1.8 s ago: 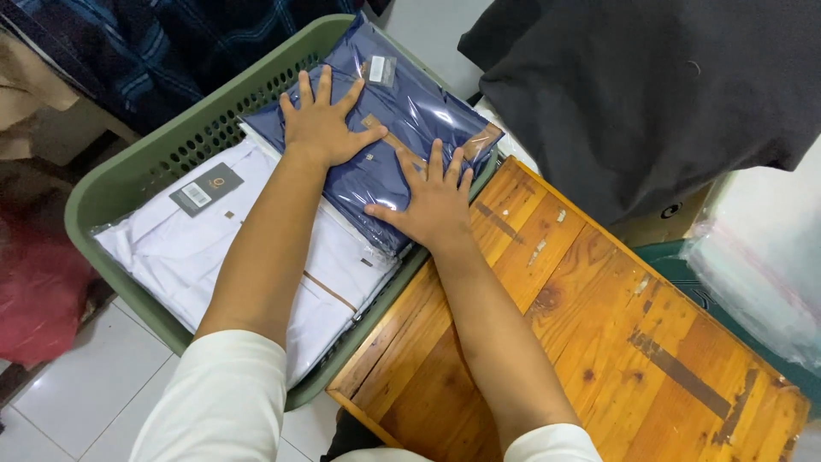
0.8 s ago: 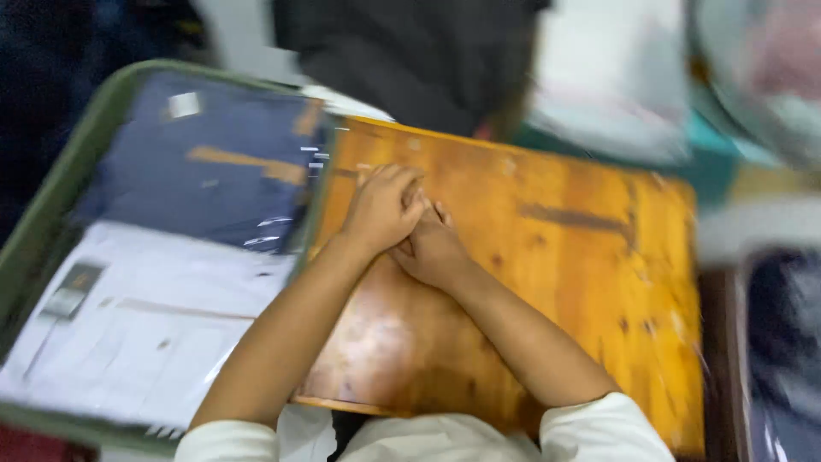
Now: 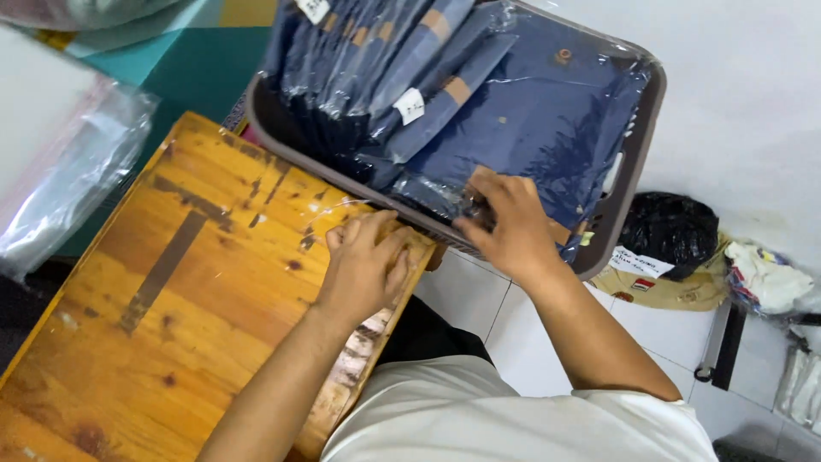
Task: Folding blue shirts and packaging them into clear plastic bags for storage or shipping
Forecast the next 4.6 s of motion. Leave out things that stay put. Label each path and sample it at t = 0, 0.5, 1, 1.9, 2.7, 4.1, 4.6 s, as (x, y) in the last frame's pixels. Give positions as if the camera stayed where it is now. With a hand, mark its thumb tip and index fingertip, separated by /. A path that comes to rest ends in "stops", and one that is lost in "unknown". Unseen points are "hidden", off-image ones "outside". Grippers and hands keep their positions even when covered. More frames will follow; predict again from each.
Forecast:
folded blue shirt with brown trim: (532, 128) (545, 143) (579, 161) (485, 167) (246, 279) (246, 269) (247, 258)
wrinkled clear plastic wrapper: (532, 131) (545, 146) (577, 166) (476, 172) (232, 293) (159, 359) (86, 349)
left hand: (404, 258)/(409, 234) (451, 243)/(450, 219) (480, 211)/(491, 197) (378, 202)/(389, 181) (78, 336)/(64, 333) outside/(34, 461) (127, 347)/(5, 359)
right hand: (458, 223)/(471, 180) (501, 211)/(516, 181) (517, 232)/(529, 221) (435, 276)/(440, 201) (363, 192)/(362, 188) (278, 181)/(296, 173) (298, 172)/(324, 149)

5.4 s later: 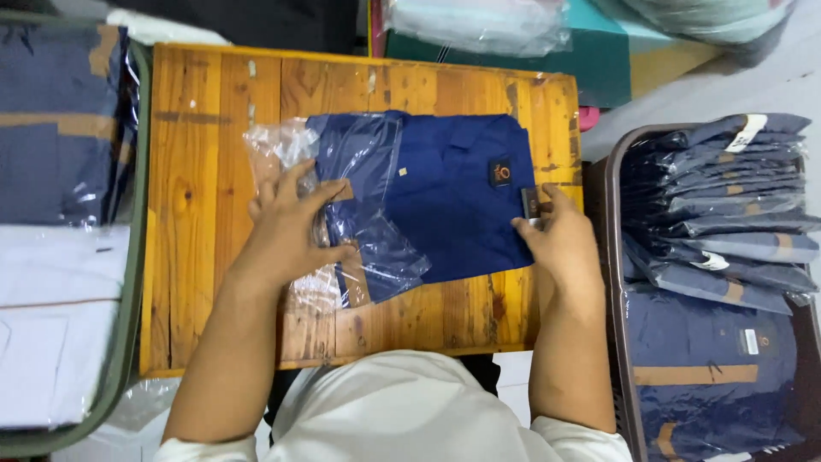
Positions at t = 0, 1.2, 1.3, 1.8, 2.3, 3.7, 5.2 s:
folded blue shirt with brown trim: (423, 203) (427, 204) (426, 207) (391, 225) (391, 225) (391, 225) (454, 203)
wrinkled clear plastic wrapper: (336, 216) (267, 266) (240, 279) (181, 353) (123, 441) hidden hidden
left hand: (350, 257)/(343, 188) (240, 274)/(222, 267) (179, 299)/(173, 279) (201, 363)/(167, 385) outside/(51, 456) (214, 379)/(193, 372) (373, 124)/(368, 125)
right hand: (514, 224)/(544, 189) (420, 231)/(446, 179) (420, 230)/(447, 178) (223, 423)/(219, 350) (142, 453)/(140, 395) (210, 397)/(203, 390) (482, 282)/(496, 274)

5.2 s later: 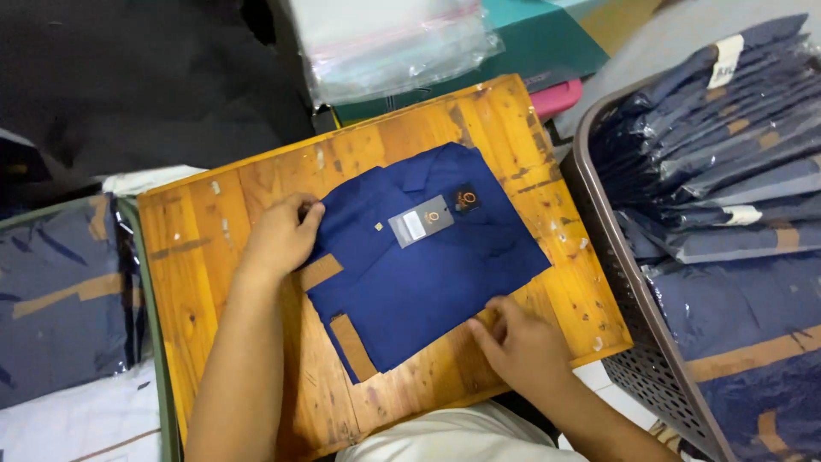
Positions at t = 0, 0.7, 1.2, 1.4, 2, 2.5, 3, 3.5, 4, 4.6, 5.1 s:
folded blue shirt with brown trim: (417, 257) (381, 279) (378, 284) stops
left hand: (319, 205)/(320, 204) (319, 345)/(286, 314) (319, 247)/(291, 236) (342, 240)/(332, 232) (291, 230)/(281, 208) (305, 228)/(293, 202) (292, 224)/(287, 203) (296, 222)/(289, 199) (296, 225)/(291, 204) (300, 225)/(295, 203) (295, 230)/(290, 208)
right hand: (473, 327)/(488, 313) (441, 228)/(443, 204) (437, 223)/(430, 200) (437, 218)/(423, 196) (441, 208)/(429, 183) (437, 164)/(433, 146) (431, 66)/(432, 55) (390, 53)/(388, 26) (405, 58)/(400, 60) (327, 122)/(368, 102) (358, 93)/(361, 89)

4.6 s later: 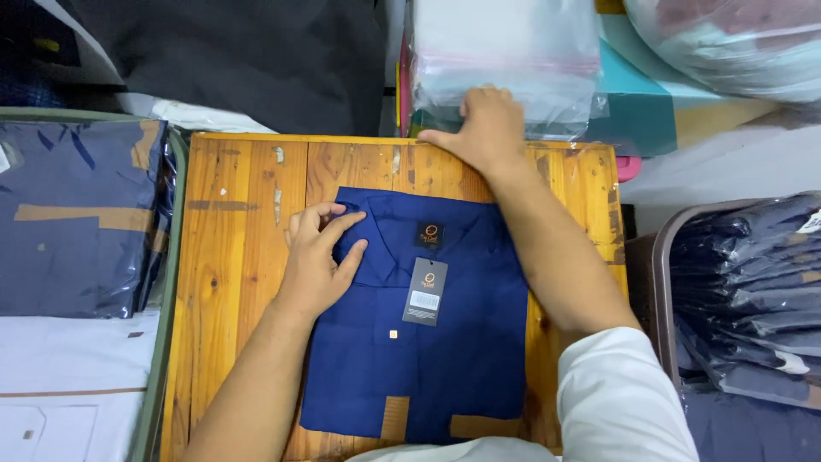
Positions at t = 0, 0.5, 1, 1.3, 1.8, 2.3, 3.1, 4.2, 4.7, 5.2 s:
smooth clear plastic bag: hidden (500, 55) (465, 219) (444, 262) (401, 278) (406, 244) (412, 190) (424, 149) (416, 148) (433, 147)
left hand: (364, 242)/(365, 216) (358, 246)/(360, 222) (377, 277)/(356, 217) (376, 291)/(380, 295) (340, 293)/(334, 288) (302, 263)/(323, 267) (354, 246)/(313, 214) (349, 169)/(351, 160) (343, 172)/(345, 167) (358, 171)/(367, 169)
right hand: (415, 134)/(464, 124) (457, 112)/(459, 108) (388, 291)/(390, 285) (392, 362)/(405, 315) (379, 340)/(434, 317) (486, 262)/(482, 259) (474, 228)/(473, 224) (514, 176)/(510, 171) (510, 175)/(516, 164) (549, 169)/(550, 163)

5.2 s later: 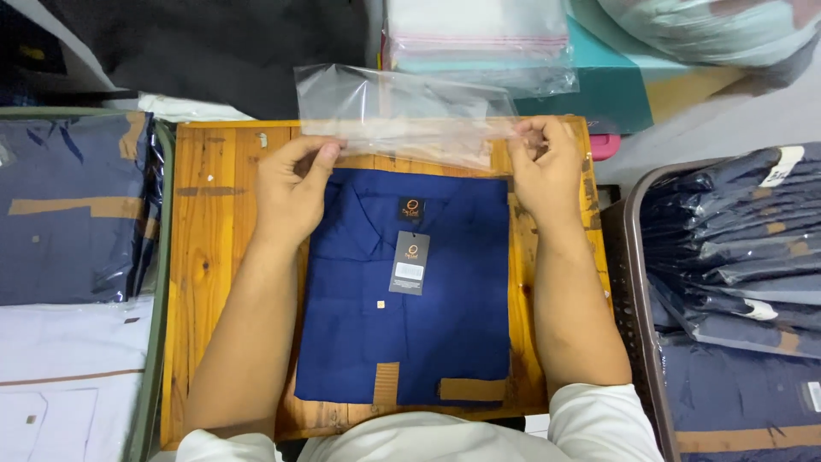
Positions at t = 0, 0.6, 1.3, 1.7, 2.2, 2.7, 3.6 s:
smooth clear plastic bag: (405, 118) (397, 99) (416, 122) (415, 114) (427, 118) (426, 113) (418, 126)
left hand: (334, 143)/(343, 141) (329, 116)/(328, 119) (321, 148)/(318, 158) (339, 153)/(341, 150) (336, 151)/(344, 152) (336, 153)/(345, 156) (341, 194)/(336, 174)
right hand: (518, 136)/(519, 130) (471, 129)/(474, 136) (478, 160)/(484, 154) (494, 167)/(499, 162) (504, 178)/(506, 170) (501, 165)/(507, 162) (491, 173)/(495, 178)

